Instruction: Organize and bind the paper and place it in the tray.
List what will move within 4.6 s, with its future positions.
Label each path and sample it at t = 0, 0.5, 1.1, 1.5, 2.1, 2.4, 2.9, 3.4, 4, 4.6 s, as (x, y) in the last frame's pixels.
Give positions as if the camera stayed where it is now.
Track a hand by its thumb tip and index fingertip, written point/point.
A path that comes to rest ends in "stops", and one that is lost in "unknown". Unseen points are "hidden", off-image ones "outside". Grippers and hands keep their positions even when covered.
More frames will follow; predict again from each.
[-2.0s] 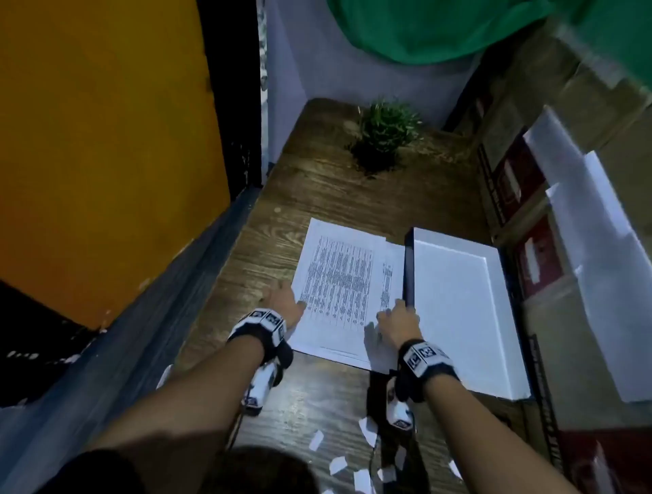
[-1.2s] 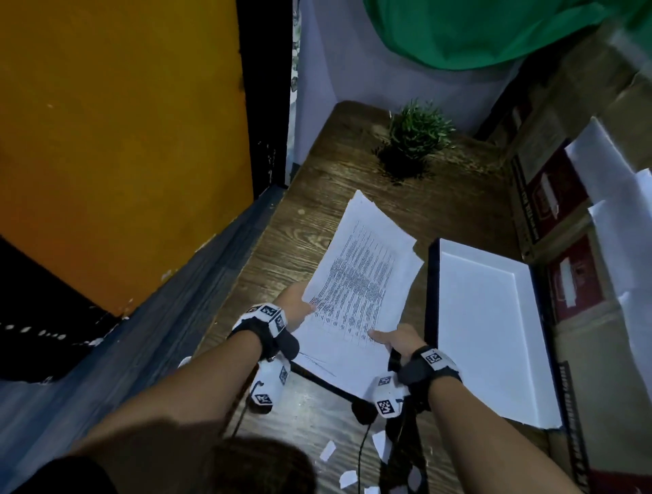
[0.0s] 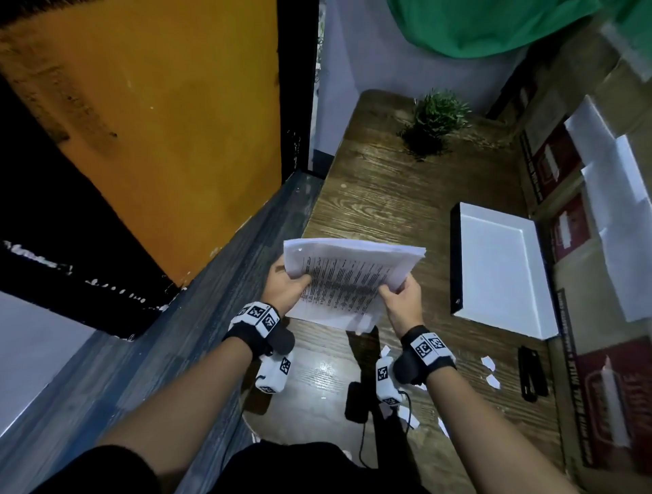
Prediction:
stack of printed paper sheets: (346, 279) (345, 267) (345, 263) (346, 271) (333, 319) (324, 314) (335, 307) (345, 300) (332, 306) (331, 312)
black stapler: (531, 373) (531, 373) (531, 373) (531, 373) (531, 373) (531, 373) (530, 359) (448, 271) (371, 224) (365, 223)
left hand: (309, 277)/(310, 264) (307, 275)/(308, 267) (303, 256)/(301, 240) (311, 277)/(305, 263) (309, 295)/(304, 276) (313, 290)/(307, 271) (322, 284)/(318, 267) (326, 284)/(328, 262) (320, 287)/(325, 261) (317, 287)/(320, 265)
right hand: (382, 289)/(382, 274) (375, 292)/(377, 275) (382, 269)/(386, 253) (372, 290)/(374, 275) (365, 326)/(362, 315) (474, 332)/(470, 327) (517, 367)/(544, 370) (425, 269)/(434, 261) (357, 212)/(361, 213) (353, 209)/(358, 214)

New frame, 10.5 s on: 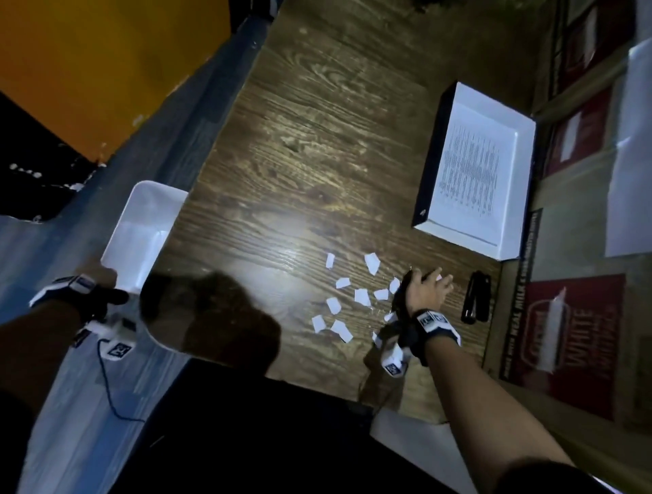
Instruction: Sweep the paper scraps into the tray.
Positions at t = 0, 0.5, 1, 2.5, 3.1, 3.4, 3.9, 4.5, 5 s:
white plastic bin: (145, 234) (148, 233) (152, 232) (159, 222) (158, 218) (158, 221) (159, 216) stops
bunch of white paper scraps: (359, 297) (349, 294) (348, 293) (346, 297) (329, 293) (332, 292) (334, 281) (326, 270) (326, 270)
right hand: (417, 276)/(431, 269) (399, 299)/(420, 289) (390, 319)/(405, 321) (403, 344)/(417, 343) (360, 303)/(347, 308) (323, 300)/(307, 337) (396, 286)/(385, 278) (335, 292)/(357, 278) (328, 294)/(346, 279)

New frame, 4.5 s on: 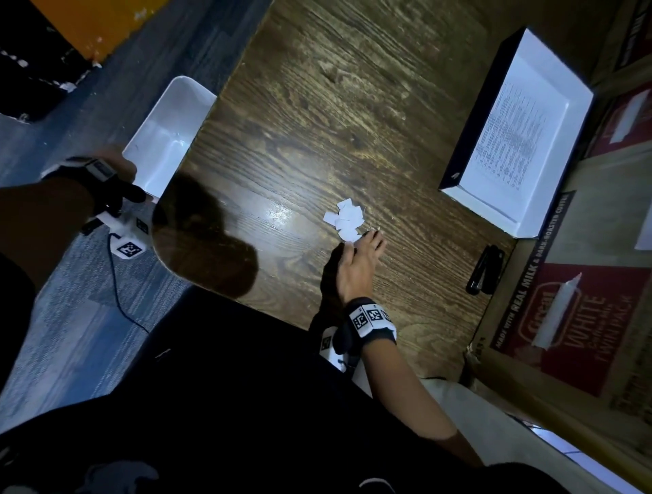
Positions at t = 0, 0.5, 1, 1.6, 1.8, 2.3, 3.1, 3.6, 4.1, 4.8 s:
bunch of white paper scraps: (346, 220) (346, 220) (345, 221) (342, 220) (342, 223) (338, 217) (330, 187) (332, 186) (327, 183) (303, 186)
left hand: (124, 173)/(114, 168) (133, 167)/(130, 161) (114, 178)/(109, 164) (148, 179)/(130, 173) (146, 181)/(125, 165) (128, 176)/(125, 158) (142, 182)/(128, 157) (126, 171)/(122, 160) (128, 173)/(121, 159) (131, 174)/(116, 160)
right hand: (353, 243)/(376, 233) (345, 244)/(364, 233) (369, 230)/(390, 221) (342, 250)/(364, 238) (365, 239)/(357, 238) (353, 215)/(333, 248) (387, 214)/(372, 217) (332, 221)/(364, 223) (344, 201)/(368, 185) (357, 195)/(384, 195)

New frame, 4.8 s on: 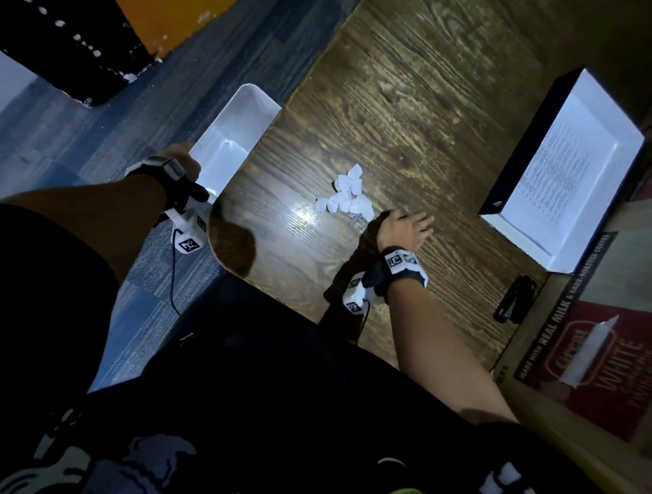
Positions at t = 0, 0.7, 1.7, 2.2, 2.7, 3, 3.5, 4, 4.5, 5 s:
white plastic bin: (233, 140) (237, 137) (235, 137) (234, 138) (233, 139) (234, 139) (233, 136) (236, 136) (226, 147) (224, 152)
bunch of white paper scraps: (347, 197) (330, 188) (323, 185) (315, 176) (315, 175) (315, 175) (315, 175) (318, 177) (292, 175) (270, 158)
left hand: (198, 169)/(185, 154) (195, 159)/(191, 145) (188, 160)/(186, 148) (188, 159)/(188, 141) (188, 156)/(189, 141) (186, 155)/(188, 145) (184, 154)/(185, 142) (185, 154)/(187, 138) (173, 167)/(178, 154) (173, 172)/(182, 154)
right hand: (402, 211)/(426, 214) (416, 205)/(396, 235) (345, 214)/(353, 247) (369, 179)/(355, 188) (389, 260)/(417, 269) (329, 224)/(353, 215) (326, 224)/(356, 218) (354, 184)/(384, 178) (320, 193)/(350, 181) (253, 177)/(285, 162)

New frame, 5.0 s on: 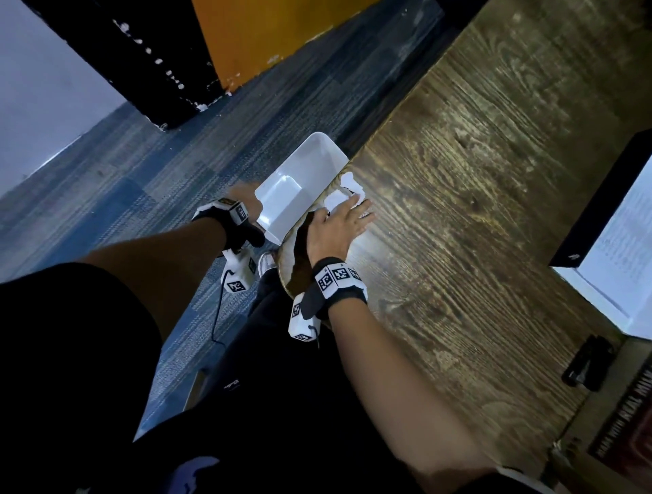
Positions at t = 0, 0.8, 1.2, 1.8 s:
bunch of white paper scraps: (345, 194) (281, 187) (276, 196) (282, 185)
left hand: (252, 200)/(260, 183) (252, 195)/(260, 187) (251, 200)/(257, 188) (262, 199)/(272, 195)
right hand: (329, 211)/(359, 199) (294, 188)/(292, 175) (336, 207)/(346, 246) (315, 180)/(305, 179)

